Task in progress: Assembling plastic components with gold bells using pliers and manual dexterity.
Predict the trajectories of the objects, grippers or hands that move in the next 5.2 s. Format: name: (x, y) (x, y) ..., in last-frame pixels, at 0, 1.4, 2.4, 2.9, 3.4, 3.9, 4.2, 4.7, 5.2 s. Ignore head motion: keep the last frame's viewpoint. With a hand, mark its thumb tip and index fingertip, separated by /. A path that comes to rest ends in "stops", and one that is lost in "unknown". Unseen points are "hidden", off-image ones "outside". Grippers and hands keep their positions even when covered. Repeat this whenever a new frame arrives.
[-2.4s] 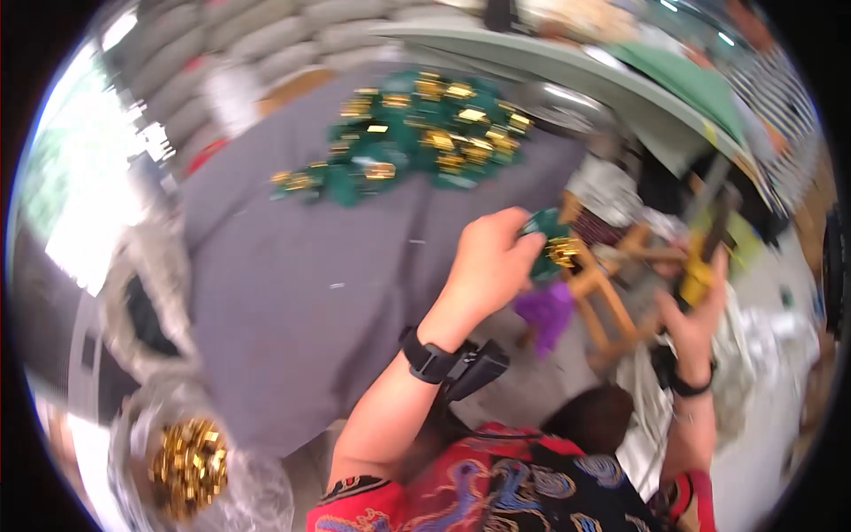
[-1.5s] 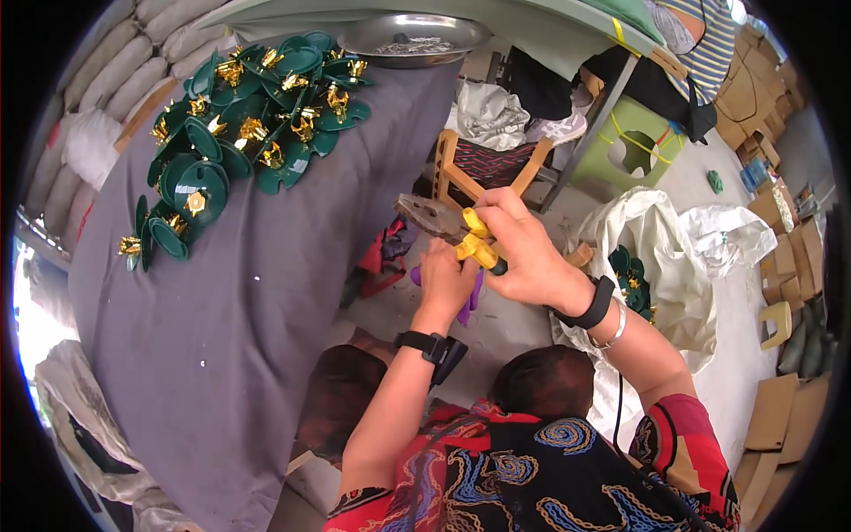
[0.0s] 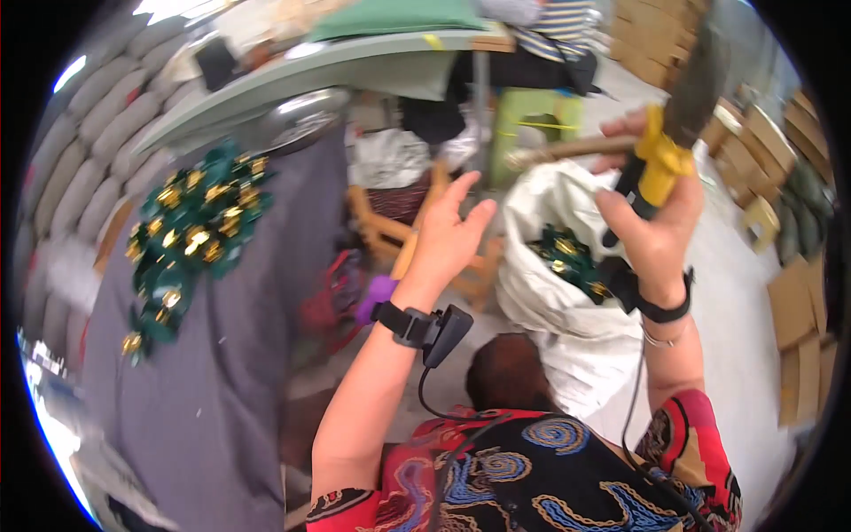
yellow-handled pliers: (665, 149) (478, 220) (473, 228) (490, 213) (473, 198) (406, 240) (385, 265) (450, 193) (380, 265)
metal punch rod: (572, 149) (422, 245) (412, 264) (435, 252) (424, 239) (389, 261) (400, 257) (413, 252) (438, 239)
green disc with gold bell: hidden (222, 317) (226, 364) (243, 339) (358, 301) (412, 287) (411, 291) (417, 282) hidden
left hand: (494, 203)/(482, 181) (169, 313)/(159, 299) (214, 388)/(194, 365) (242, 351)/(222, 349) (354, 305)/(336, 288) (408, 291)/(396, 275) (413, 291)/(399, 276) (410, 280)/(395, 266) (418, 279)/(415, 266)
right hand: (616, 187)/(642, 118) (466, 260)/(446, 198) (460, 276)/(442, 208) (475, 263)/(463, 185) (462, 251)/(446, 190) (414, 269)/(397, 226) (402, 280)/(381, 245) (452, 232)/(433, 196) (407, 285)/(404, 249)

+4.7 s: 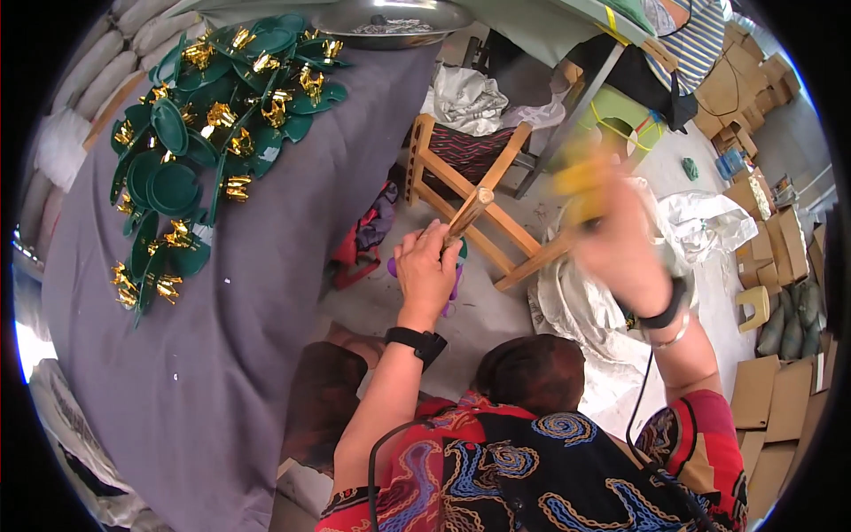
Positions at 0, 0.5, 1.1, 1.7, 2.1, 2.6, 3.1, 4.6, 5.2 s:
yellow-handled pliers: (580, 180) (469, 234) (685, 254) (601, 251) (601, 208) (577, 193) (502, 214) (621, 202) (707, 262)
metal punch rod: (468, 214) (522, 217) (627, 227) (540, 245) (543, 225) (513, 210) (471, 234) (577, 205) (647, 234)
green disc with gold bell: hidden hidden hidden hidden (189, 239) (211, 249) (437, 247) (471, 251) hidden
left hand: (456, 245)/(442, 224) (473, 249)/(471, 233) (439, 226)/(428, 191) (154, 294)/(144, 284) (180, 258)/(171, 262) (204, 260)/(203, 260) (422, 244)/(427, 254) (475, 239)/(468, 228) (424, 227)/(396, 186)
right hand: (563, 222)/(559, 175) (489, 266)/(503, 223) (648, 272)/(682, 218) (574, 283)/(600, 219) (575, 251)/(591, 187) (551, 236)/(557, 171) (500, 249)/(502, 194) (609, 234)/(634, 184) (667, 277)/(713, 226)

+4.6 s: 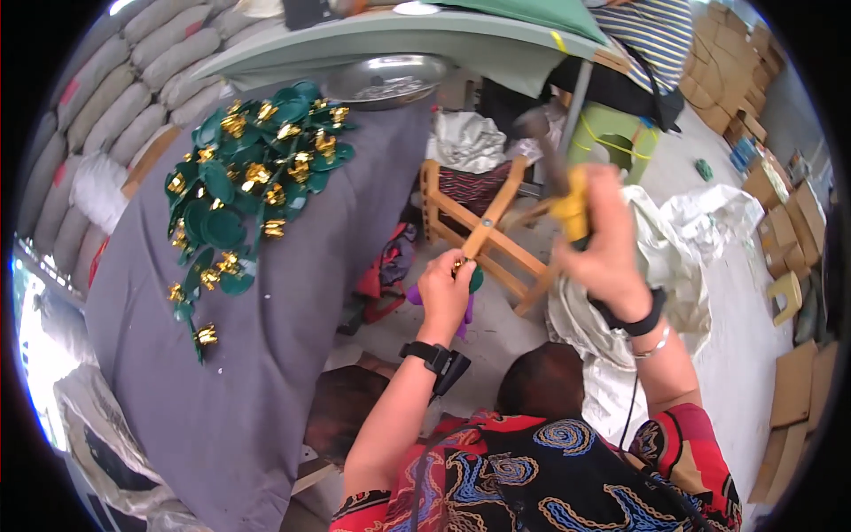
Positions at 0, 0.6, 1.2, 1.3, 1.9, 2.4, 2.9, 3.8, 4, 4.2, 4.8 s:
yellow-handled pliers: (569, 202) (675, 239) (561, 215) (539, 217) (444, 249) (582, 101) (444, 256) (627, 237) (567, 245) (563, 231) (460, 233)
metal punch rod: (529, 213) (606, 226) (494, 228) (481, 235) (464, 236) (457, 237) (479, 237) (554, 240) (506, 260) (508, 245) (445, 258)
green disc with gold bell: (201, 338) (201, 338) (371, 267) (415, 266) (445, 276) (457, 274) hidden hidden hidden hidden hidden
green disc with gold bell: hidden hidden hidden hidden hidden hidden hidden hidden hidden (193, 229) (441, 274)
left hand: (471, 263)/(463, 253) (403, 250)/(377, 220) (352, 272)/(358, 265) (402, 265)/(408, 261) (434, 274)/(424, 269) (456, 264)/(445, 254) (458, 273)/(451, 260) (234, 241)/(218, 224) (186, 283)/(185, 268) (204, 245)/(197, 246) (432, 270)/(431, 273)
right hand: (567, 233)/(575, 183) (639, 264)/(671, 202) (535, 251)/(535, 188) (523, 255)/(520, 194) (465, 267)/(451, 228) (538, 169)/(544, 104) (468, 272)/(450, 230) (597, 268)/(605, 207) (551, 282)/(551, 218) (549, 264)/(549, 204) (476, 258)/(464, 214)

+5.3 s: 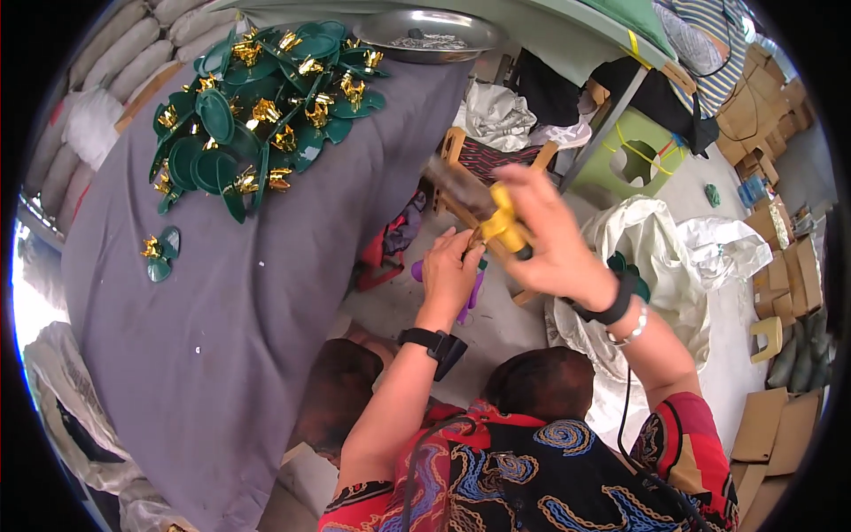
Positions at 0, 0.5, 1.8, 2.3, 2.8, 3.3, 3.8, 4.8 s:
yellow-handled pliers: (495, 219) (556, 177) (640, 265) (646, 223) (496, 221) (647, 135) (486, 218) (688, 273)
metal punch rod: (475, 237) (483, 216) (580, 273) (581, 240) (471, 243) (492, 221) (526, 227) (636, 253)
green disc with gold bell: (161, 253) (161, 253) (172, 235) (443, 230) (475, 253) (480, 257) hidden hidden
left hand: (480, 251)/(473, 237) (473, 249)/(466, 232) (161, 239)/(156, 231) (433, 225)/(424, 196) (471, 258)/(460, 223) (480, 249)/(471, 233) (476, 254)/(471, 242) (257, 147)/(232, 140)
right hand: (514, 237)/(508, 187) (550, 231)/(548, 179) (613, 291)/(636, 234) (612, 259)/(633, 199) (505, 249)/(504, 200) (597, 186)/(617, 113) (507, 248)/(506, 201) (660, 291)/(686, 248)

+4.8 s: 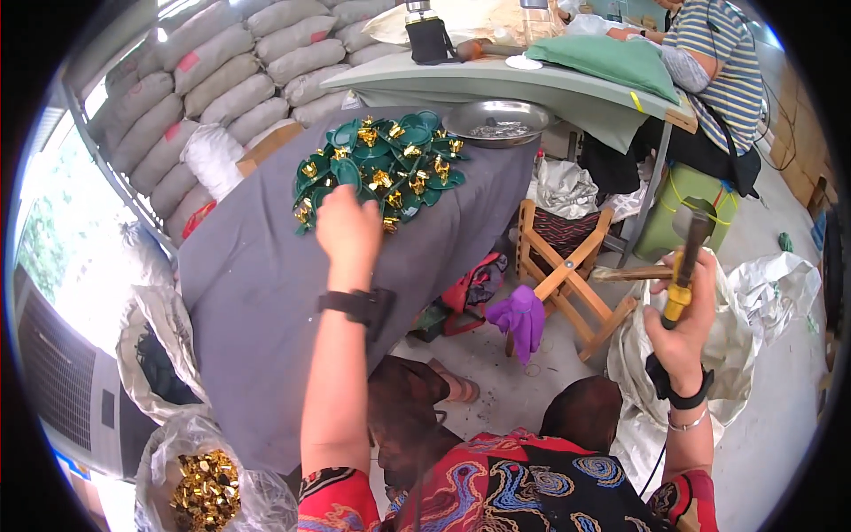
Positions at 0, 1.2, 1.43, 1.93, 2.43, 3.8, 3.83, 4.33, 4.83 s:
yellow-handled pliers: (681, 286) (528, 274) (532, 264) (576, 225) (695, 229) (614, 324) (612, 326) (618, 356) (619, 353)
metal punch rod: (630, 274) hidden hidden (546, 273) (653, 231) (588, 294) (588, 295) hidden hidden
green disc with gold bell: hidden (525, 301) (540, 308) (538, 300) (567, 291) hidden hidden hidden hidden
green disc with gold bell: hidden hidden hidden hidden hidden (491, 289) (495, 292) (523, 295) (520, 303)
left hand: (376, 202)/(360, 195) (521, 300)/(512, 297) (539, 302)/(536, 290) (537, 297)/(531, 287) (572, 287)/(569, 276) (489, 284)/(493, 287) (490, 288)/(495, 289) (513, 288)/(517, 290) (513, 299)/(511, 304)
right hand: (659, 307)/(673, 263) (540, 292)/(535, 257) (548, 278)/(540, 240) (575, 265)/(578, 233) (673, 260)/(691, 211) (623, 341)/(636, 302) (616, 351)/(627, 313) (616, 376)/(625, 349) (611, 378)/(623, 353)

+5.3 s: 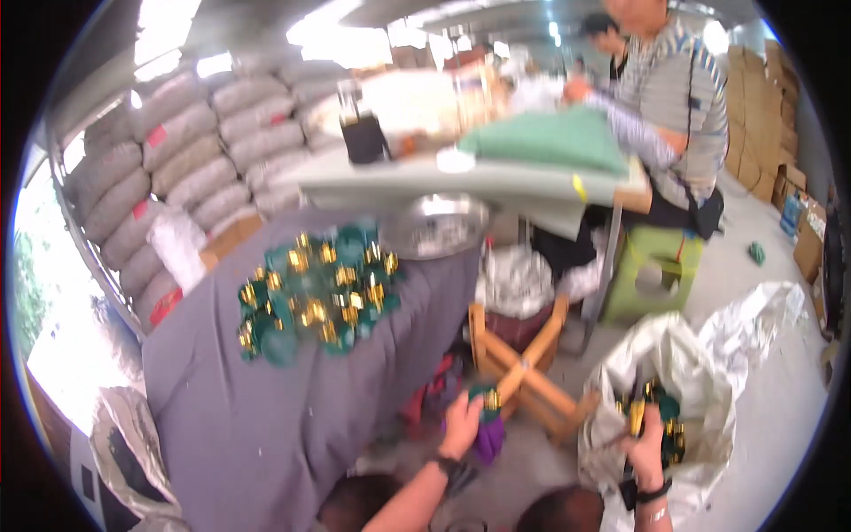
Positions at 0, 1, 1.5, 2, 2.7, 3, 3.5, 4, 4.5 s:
yellow-handled pliers: (637, 415) (597, 440) (593, 441) (596, 443) (606, 442) (612, 446) (622, 443) (624, 441) (606, 443)
green disc with gold bell: (485, 400) (511, 350) (497, 413) (424, 373) hidden hidden hidden hidden (408, 420)
left hand: (480, 398)/(479, 396) (507, 350)/(511, 343) (496, 408)/(499, 402) (424, 370)/(424, 374) (387, 435)/(385, 436) (388, 452)/(385, 452) (361, 444)/(356, 444) (366, 468)/(360, 466) (406, 416)/(398, 412)
right hand: (620, 439)/(633, 415) (593, 459)/(607, 436) (590, 462)/(603, 438) (595, 461)/(608, 433) (604, 457)/(613, 428) (610, 462)/(617, 430) (612, 462)/(623, 431) (605, 464)/(623, 429) (597, 460)/(609, 431)

